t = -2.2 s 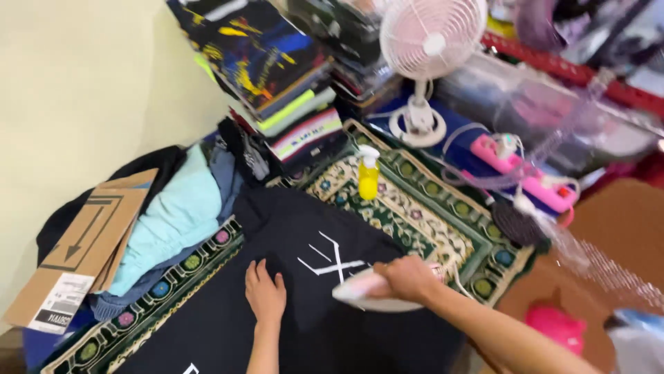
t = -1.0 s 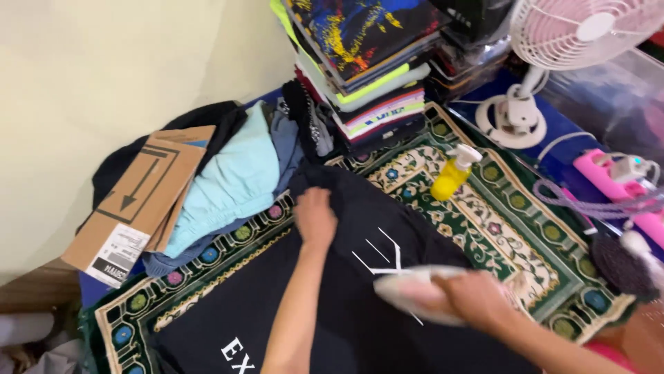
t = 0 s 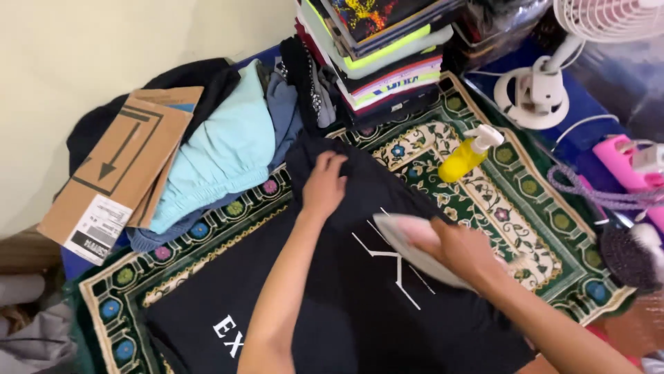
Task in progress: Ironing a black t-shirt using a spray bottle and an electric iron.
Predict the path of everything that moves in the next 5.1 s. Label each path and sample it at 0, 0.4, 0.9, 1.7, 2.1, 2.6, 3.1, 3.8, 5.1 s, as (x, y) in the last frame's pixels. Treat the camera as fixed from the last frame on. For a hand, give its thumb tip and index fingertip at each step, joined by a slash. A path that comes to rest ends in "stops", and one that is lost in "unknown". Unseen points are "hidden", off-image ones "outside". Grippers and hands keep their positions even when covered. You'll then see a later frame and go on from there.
pink and white electric iron: (423, 247) (410, 223) (466, 270) (415, 211) (416, 222) (449, 256) (368, 250) (406, 248) outside
black EXODUS t-shirt: (332, 286) (343, 285) (345, 287) (345, 278) (347, 282) (325, 275) (324, 276) (338, 302) (338, 302)
left hand: (346, 184)/(346, 166) (369, 174)/(377, 164) (418, 187)/(421, 183) (378, 161)/(374, 156) (379, 158)/(376, 156) (309, 180)/(294, 178) (307, 181)/(296, 177) (341, 247)/(330, 222) outside
right hand: (422, 249)/(439, 240) (403, 212)/(424, 212) (463, 256)/(485, 260) (412, 194)/(429, 198) (408, 203)/(424, 204) (439, 233)/(459, 233) (357, 244)/(373, 228) (401, 232)/(417, 226) outside/(487, 350)

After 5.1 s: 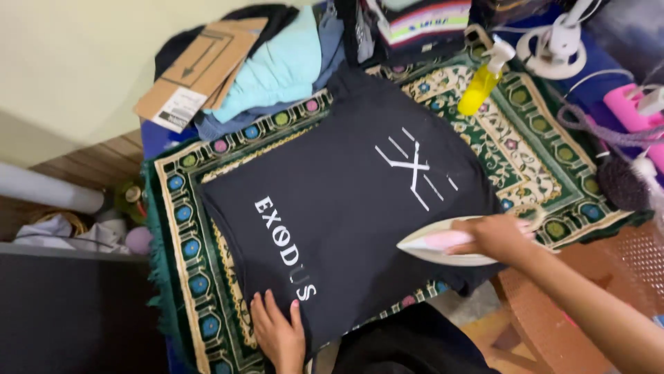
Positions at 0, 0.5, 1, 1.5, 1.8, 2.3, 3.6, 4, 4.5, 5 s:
pink and white electric iron: (452, 242) (398, 249) (375, 189) (354, 250) (339, 236) (301, 234) (358, 207) (382, 237) (388, 248) (333, 165)
black EXODUS t-shirt: (348, 203) (340, 205) (340, 207) (338, 201) (334, 198) (330, 188) (338, 227) (342, 213) (340, 221) (336, 219)
left hand: (298, 301)/(272, 289) (245, 282)/(230, 286) (236, 284)/(231, 295) (246, 335)/(240, 346) (245, 330)/(234, 341) (241, 332)/(234, 345) (242, 265)/(214, 269) (226, 264)/(217, 264) (214, 255)/(212, 265) (203, 254)/(200, 266)
right hand: (451, 249)/(458, 225) (394, 254)/(403, 231) (355, 189)/(374, 176) (345, 265)/(350, 234) (321, 242)/(338, 218) (282, 249)/(297, 225) (340, 211)/(360, 194) (372, 251)/(381, 228) (380, 274)/(388, 250) (315, 169)/(334, 151)

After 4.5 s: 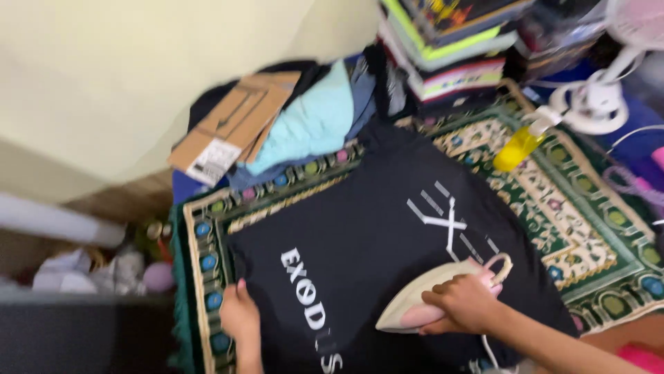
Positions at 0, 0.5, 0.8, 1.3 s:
pink and white electric iron: (430, 299) (374, 202) (386, 237) (409, 258)
black EXODUS t-shirt: (373, 260) (370, 258) (374, 265) (367, 238)
left hand: (243, 284)/(239, 294) (232, 283)/(229, 295) (235, 276)/(224, 269) (231, 233)/(227, 231)
right hand: (424, 331)/(434, 304) (358, 207)/(379, 189) (373, 242)/(389, 221) (355, 163)/(352, 161)

